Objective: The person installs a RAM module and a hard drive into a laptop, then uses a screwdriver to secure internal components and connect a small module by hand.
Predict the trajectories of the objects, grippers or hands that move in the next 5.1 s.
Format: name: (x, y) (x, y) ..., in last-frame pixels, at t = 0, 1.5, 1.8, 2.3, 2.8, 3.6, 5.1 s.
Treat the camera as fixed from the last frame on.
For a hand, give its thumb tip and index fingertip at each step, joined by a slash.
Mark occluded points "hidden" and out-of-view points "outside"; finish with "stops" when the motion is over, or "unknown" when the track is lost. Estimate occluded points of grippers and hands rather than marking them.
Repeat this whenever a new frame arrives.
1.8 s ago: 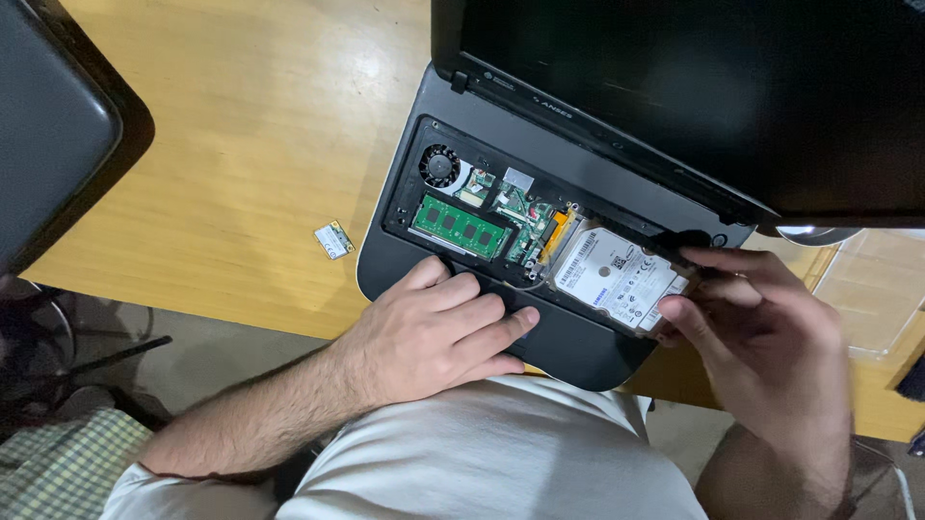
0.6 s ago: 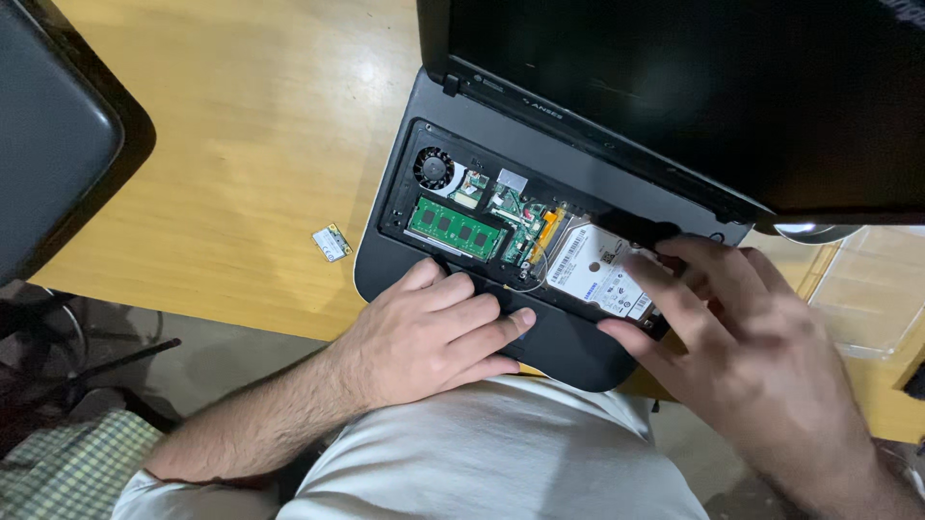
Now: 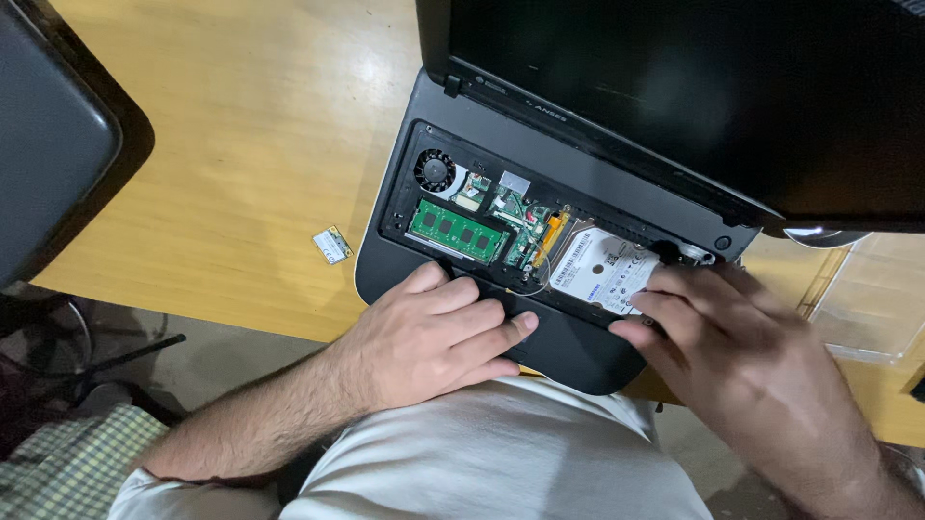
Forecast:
orange-handled screwdriver: hidden (749, 310) (749, 310) (749, 310) (749, 310) (737, 304) (641, 232)
left hand: (525, 371)/(529, 319) (527, 363)/(530, 318) (528, 367)/(531, 318) (533, 295)/(509, 280) (534, 280)/(498, 264) (537, 247)/(530, 211) (551, 271)/(544, 231)
right hand: (621, 331)/(647, 301) (635, 358)/(653, 302) (628, 346)/(647, 303) (575, 276)/(596, 257) (559, 226)/(571, 228) (734, 322)/(758, 300) (598, 244)/(604, 216)

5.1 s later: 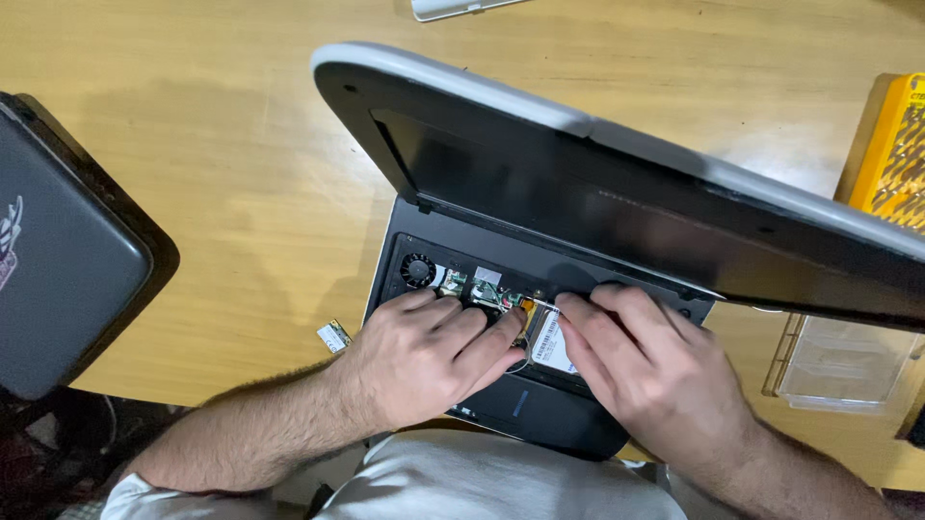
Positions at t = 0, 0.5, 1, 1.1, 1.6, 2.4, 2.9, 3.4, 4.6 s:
right hand: (563, 326)/(566, 301) (568, 325)/(562, 297) (571, 322)/(572, 304) (569, 326)/(574, 309) (587, 323)/(594, 290) (526, 314)/(538, 305) (525, 311)/(544, 312) stops

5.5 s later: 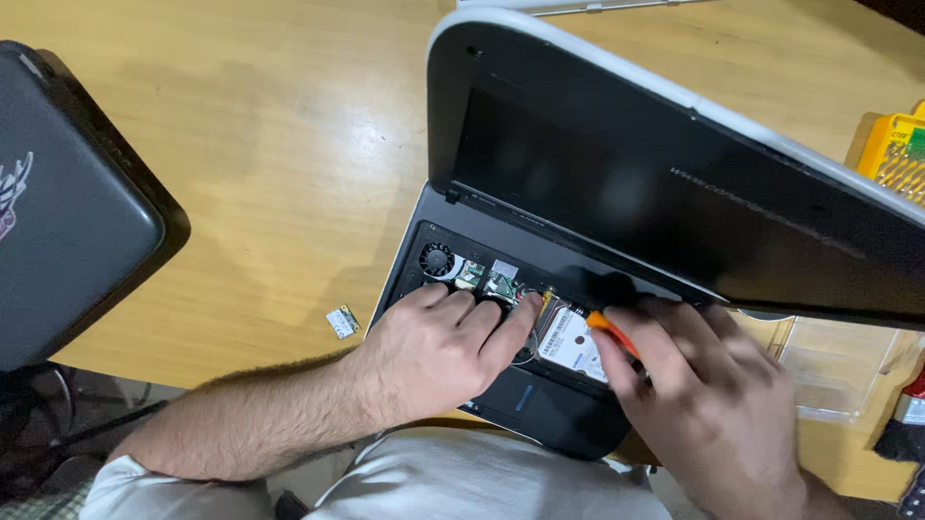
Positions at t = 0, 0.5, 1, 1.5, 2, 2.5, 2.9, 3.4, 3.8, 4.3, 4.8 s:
orange-handled screwdriver: (607, 329) (600, 323) (614, 317) (613, 320) (614, 321) (728, 406) (717, 388) (707, 383) stops
small wireless card with white label: (343, 321) (343, 321) (343, 321) (343, 321) (343, 321) (343, 321) (343, 321) (415, 375) (484, 427) (522, 365) (519, 331)
left hand: (491, 317)/(530, 298) (535, 344)/(530, 300) (534, 346)/(527, 303) (534, 347)/(524, 305) (535, 350)/(524, 303) (445, 289)/(421, 316) (327, 332)/(316, 296) (337, 341)/(323, 347) (483, 437)/(490, 428) (460, 363)/(448, 370) (478, 349)/(456, 358)
right hand: (597, 324)/(615, 316) (594, 334)/(589, 306) (579, 327)/(575, 299) (593, 321)/(571, 295) (601, 320)/(569, 294) (699, 389)/(711, 358) (699, 367)/(710, 364) (607, 398)/(618, 381) (499, 462)/(486, 432) (528, 390)/(532, 383) (522, 350)/(526, 340)

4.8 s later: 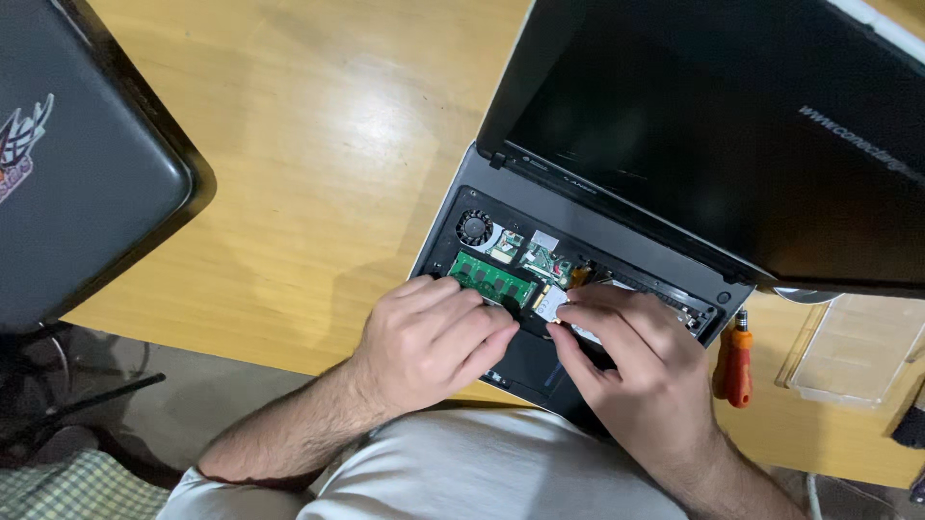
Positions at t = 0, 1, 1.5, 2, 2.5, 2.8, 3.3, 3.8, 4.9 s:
left hand: (515, 318)/(491, 327) (539, 351)/(537, 324) (543, 353)/(542, 329) (542, 352)/(542, 330) (539, 355)/(537, 338) (536, 352)/(536, 334) (540, 351)/(533, 333) (550, 370)/(558, 349) (560, 373)/(541, 344)
right hand: (555, 322)/(562, 311) (557, 329)/(576, 307) (567, 346)/(565, 340) (582, 359)/(566, 338) (549, 329)/(577, 292) (555, 315)/(577, 294) (566, 315)/(575, 291) (591, 310)/(583, 300) (579, 303)/(580, 292)

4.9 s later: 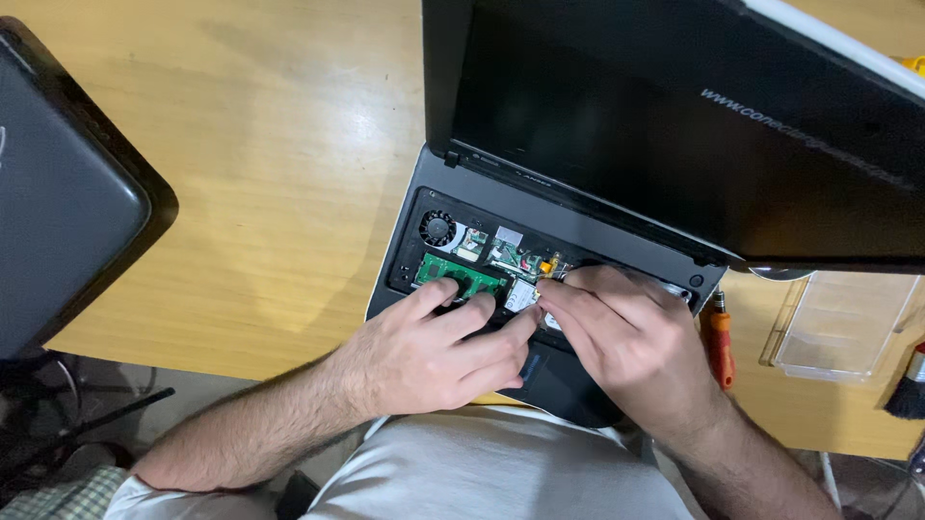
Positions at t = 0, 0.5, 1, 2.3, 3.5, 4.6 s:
left hand: (532, 370)/(513, 342) (535, 373)/(513, 344) (531, 365)/(504, 336) (522, 349)/(510, 327) (525, 342)/(516, 311) (502, 342)/(524, 318)
right hand: (548, 298)/(548, 287) (551, 298)/(550, 286) (552, 316)/(547, 297) (536, 320)/(542, 303) (563, 305)/(554, 300) (658, 388)/(673, 384)

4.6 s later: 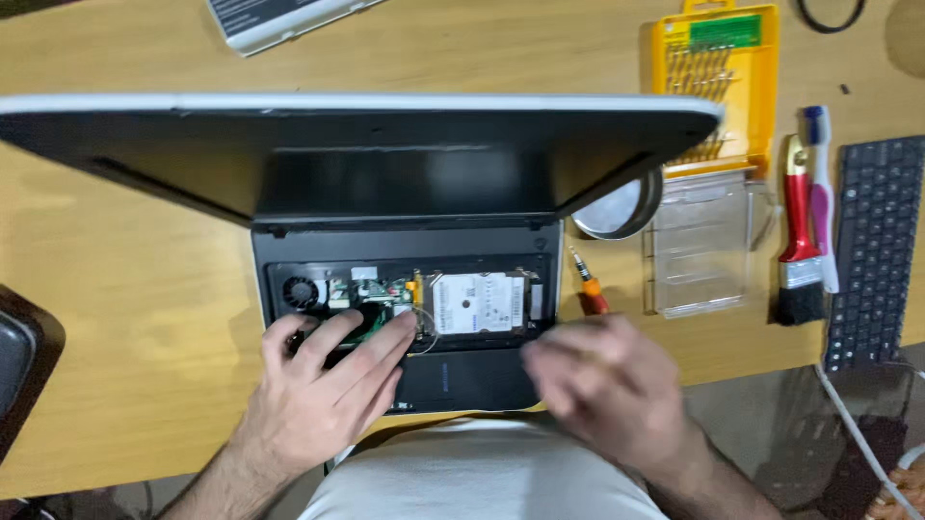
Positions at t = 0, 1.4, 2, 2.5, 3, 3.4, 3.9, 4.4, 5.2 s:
orange-handled screwdriver: (593, 293) (632, 335) (669, 376) (703, 352) (691, 347) (714, 349) (668, 377) (650, 364) (702, 407)
round metal dish of screws: (614, 202) (626, 245) (616, 306) (616, 306) (616, 306) (616, 306) (616, 306) (611, 329) (609, 325)
right hand: (535, 362)/(540, 354) (601, 331)/(630, 313) (637, 372)/(663, 357) (689, 346)/(711, 343) (676, 329)/(695, 335) (708, 331)/(719, 341) (568, 378)/(653, 349) (571, 371)/(651, 348) (677, 392)/(686, 392)

